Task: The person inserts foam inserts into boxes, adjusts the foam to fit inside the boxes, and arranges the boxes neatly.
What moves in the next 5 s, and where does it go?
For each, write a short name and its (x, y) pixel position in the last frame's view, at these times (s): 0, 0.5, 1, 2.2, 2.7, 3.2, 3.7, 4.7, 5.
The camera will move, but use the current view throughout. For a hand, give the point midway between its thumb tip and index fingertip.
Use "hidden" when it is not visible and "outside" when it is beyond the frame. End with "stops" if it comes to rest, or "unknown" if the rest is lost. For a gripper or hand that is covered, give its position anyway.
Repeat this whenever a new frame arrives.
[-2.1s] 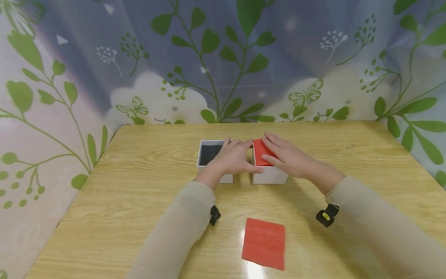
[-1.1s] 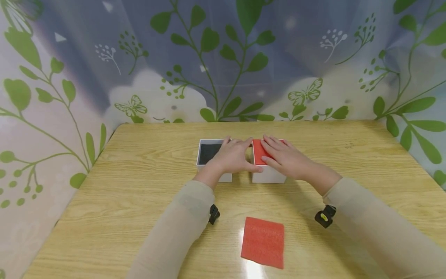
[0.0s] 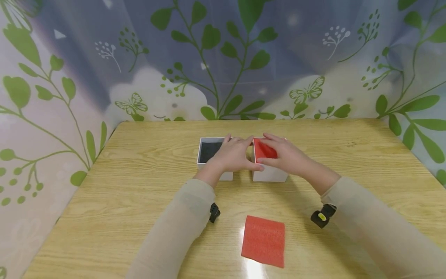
right hand: (257, 150) (255, 150) (254, 150) (275, 152) (277, 155) (280, 160) (281, 164) (264, 167) (260, 168)

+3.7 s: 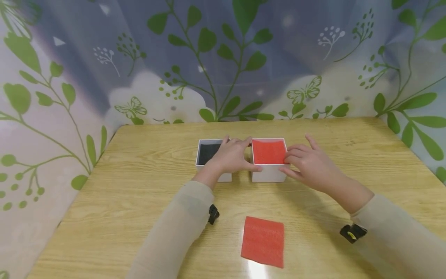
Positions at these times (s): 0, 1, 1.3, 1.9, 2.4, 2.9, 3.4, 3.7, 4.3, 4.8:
right hand: (280, 165) (262, 168) (259, 169) (257, 168) (255, 166) (251, 157) (249, 155) (250, 158) (253, 165) (255, 169)

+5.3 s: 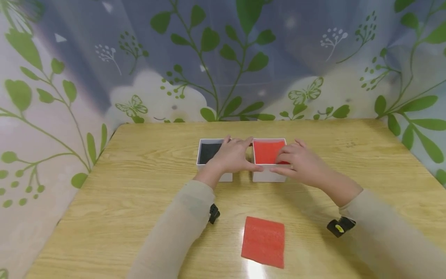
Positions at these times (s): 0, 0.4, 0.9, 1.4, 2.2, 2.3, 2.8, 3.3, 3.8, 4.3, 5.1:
right hand: (271, 169) (279, 169) (281, 168) (277, 159) (273, 150) (273, 149) (258, 150) (253, 149) (256, 165) (267, 170) (280, 167)

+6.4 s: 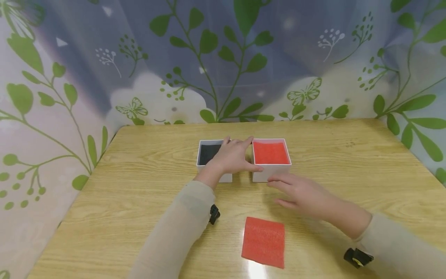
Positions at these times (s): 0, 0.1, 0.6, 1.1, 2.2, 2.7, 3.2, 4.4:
red foam sheet: (264, 243) (264, 243) (264, 243) (264, 242) (266, 232) (267, 227) (272, 216) (283, 179)
right hand: (267, 191) (267, 196) (259, 220) (254, 239) (258, 228) (260, 221) (266, 212) (277, 178)

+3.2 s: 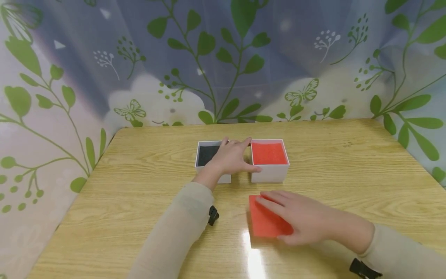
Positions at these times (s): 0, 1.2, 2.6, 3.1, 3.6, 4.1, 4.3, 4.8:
red foam sheet: (271, 216) (281, 179) (271, 156) (269, 152) stops
right hand: (265, 213) (275, 179) (267, 161) (266, 160) (263, 161) (258, 165) (260, 169) (260, 171)

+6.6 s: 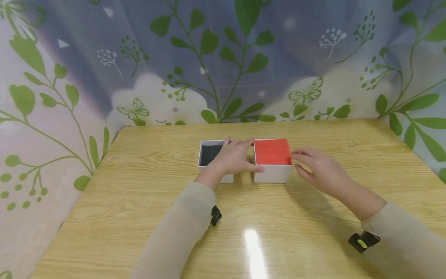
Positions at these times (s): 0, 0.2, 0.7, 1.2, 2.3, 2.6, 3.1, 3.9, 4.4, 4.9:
right hand: (287, 161) (282, 152) (277, 157) (275, 157) (262, 161) (259, 161) (255, 159) (253, 160) (254, 161) (257, 164)

